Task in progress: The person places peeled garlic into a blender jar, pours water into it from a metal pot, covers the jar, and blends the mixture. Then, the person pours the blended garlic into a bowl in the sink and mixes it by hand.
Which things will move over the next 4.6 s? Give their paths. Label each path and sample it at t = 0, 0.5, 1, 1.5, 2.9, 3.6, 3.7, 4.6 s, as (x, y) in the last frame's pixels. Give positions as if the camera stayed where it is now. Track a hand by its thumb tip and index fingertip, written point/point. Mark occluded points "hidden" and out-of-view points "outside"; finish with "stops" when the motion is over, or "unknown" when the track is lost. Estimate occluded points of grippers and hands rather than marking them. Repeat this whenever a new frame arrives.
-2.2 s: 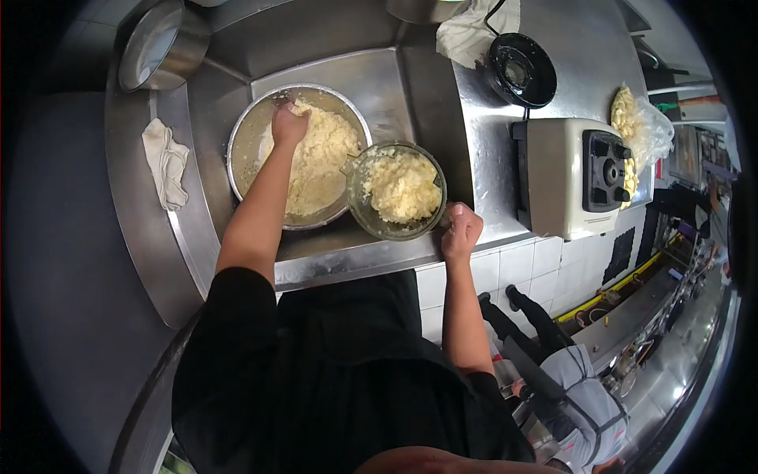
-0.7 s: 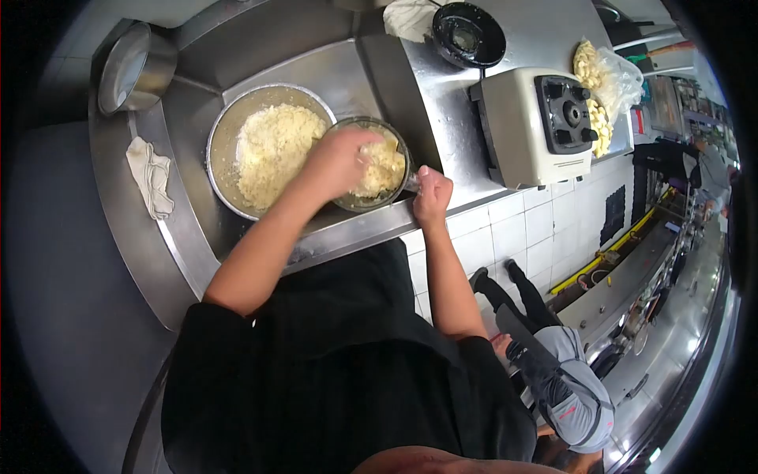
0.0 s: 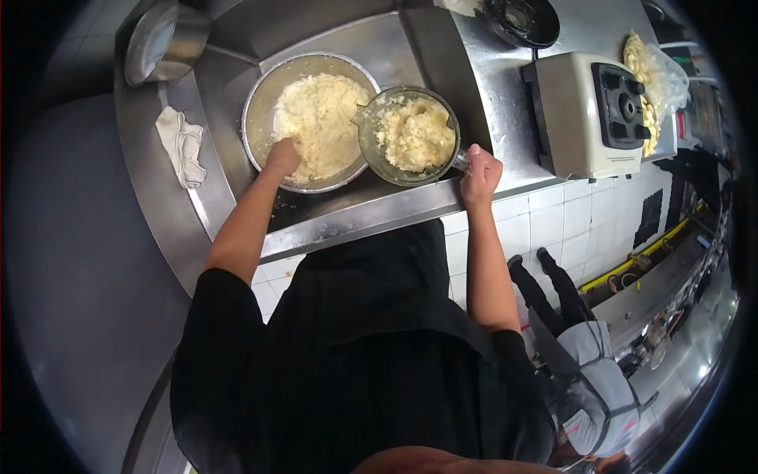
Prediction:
left hand: (304, 160)/(294, 142) (303, 153)/(300, 141) (290, 145)/(284, 137) (313, 147)/(314, 132) (302, 142)/(297, 130) (314, 134)/(312, 121) (309, 142)/(307, 129) (309, 138)/(307, 123)

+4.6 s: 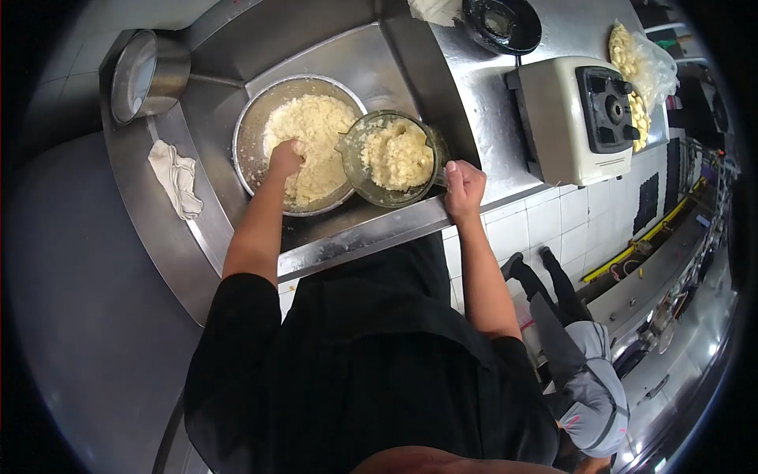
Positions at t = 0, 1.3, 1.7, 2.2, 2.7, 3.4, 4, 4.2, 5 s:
left hand: (300, 159)/(297, 144) (347, 159)/(354, 144) (306, 128)/(309, 117) (301, 153)/(296, 140) (292, 143)/(287, 142) (296, 144)/(296, 138) (313, 165)/(319, 149) (308, 173)/(312, 160) (302, 173)/(306, 163)

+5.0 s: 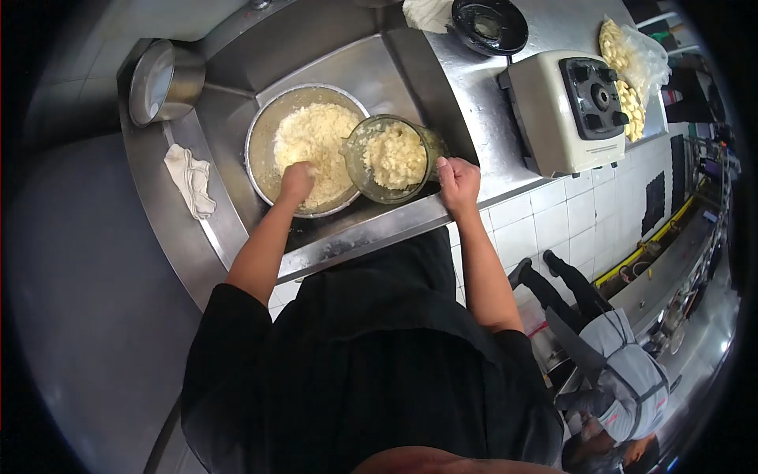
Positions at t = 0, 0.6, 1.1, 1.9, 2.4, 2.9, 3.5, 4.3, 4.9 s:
clear blender jar: (390, 159) (390, 158) (390, 158) (389, 158) (389, 159) (390, 156) (409, 83) (404, 44) (385, 45)
metal pot: (374, 2) (374, 2) (374, 2) (374, 2) (374, 2) (374, 2) (374, 2) outside outside
handful of chopped garlic: (311, 173) (310, 168) (277, 159) (273, 178) (306, 161) (414, 154) hidden hidden hidden
left hand: (310, 177)/(314, 167) (313, 175)/(308, 162) (285, 159)/(276, 149) (275, 173)/(279, 157) (307, 158)/(318, 140) (410, 172)/(419, 150) (414, 73)/(420, 49) outside outside
right hand: (439, 160)/(445, 177) (439, 161)/(445, 177) (438, 160)/(446, 176) (439, 159)/(446, 176) (438, 160)/(444, 175) (442, 157)/(447, 176) (461, 97)/(459, 117) (446, 62)/(443, 77) (423, 58)/(423, 70)

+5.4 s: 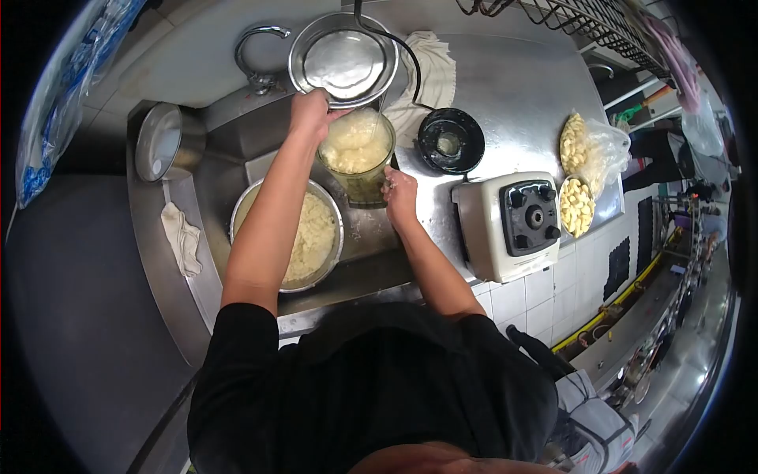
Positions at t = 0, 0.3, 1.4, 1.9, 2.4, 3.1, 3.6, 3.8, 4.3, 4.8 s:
clear blender jar: (358, 154) (355, 153) (340, 173) (343, 198) (350, 192) (340, 195) (344, 198) (346, 200) (361, 203) (365, 195)
metal pot: (343, 60) (356, 57) (381, 70) stops
left hand: (328, 91)/(335, 81) (334, 81)/(338, 80) (370, 165)/(359, 148) (374, 187)/(356, 176) (377, 178)/(360, 166) (365, 182)/(357, 179) (370, 193)/(354, 198) (355, 181)/(339, 182) (387, 180)/(374, 161) (385, 194)/(372, 192)
right hand: (387, 169)/(385, 180) (387, 174)/(388, 188) (387, 183)/(388, 202) (391, 204)/(386, 216) (397, 201)/(392, 214) (393, 197)/(389, 208) (394, 198)/(392, 211) (397, 202)/(394, 215) (405, 204)/(401, 223) (415, 195)/(408, 214)

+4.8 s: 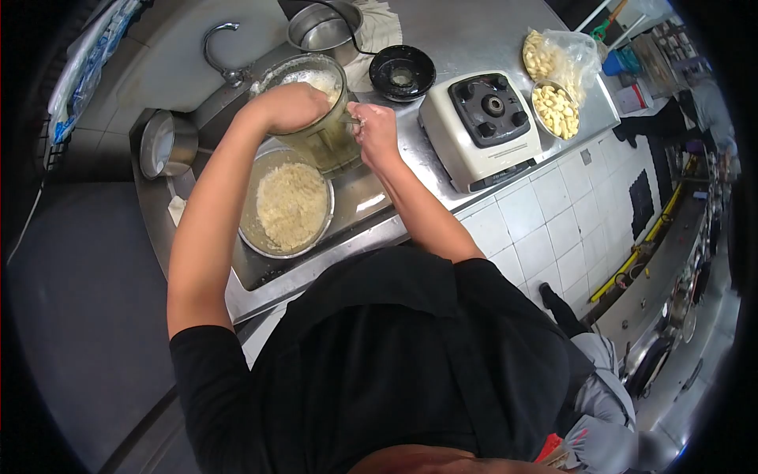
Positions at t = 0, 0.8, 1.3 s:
clear blender jar: (308, 111) (300, 114) (296, 126)
left hand: (324, 106)/(318, 113) (323, 102)/(314, 107) (312, 123)/(306, 130)
right hand: (353, 103)/(352, 120) (344, 113)/(341, 124) (341, 113)/(342, 126)

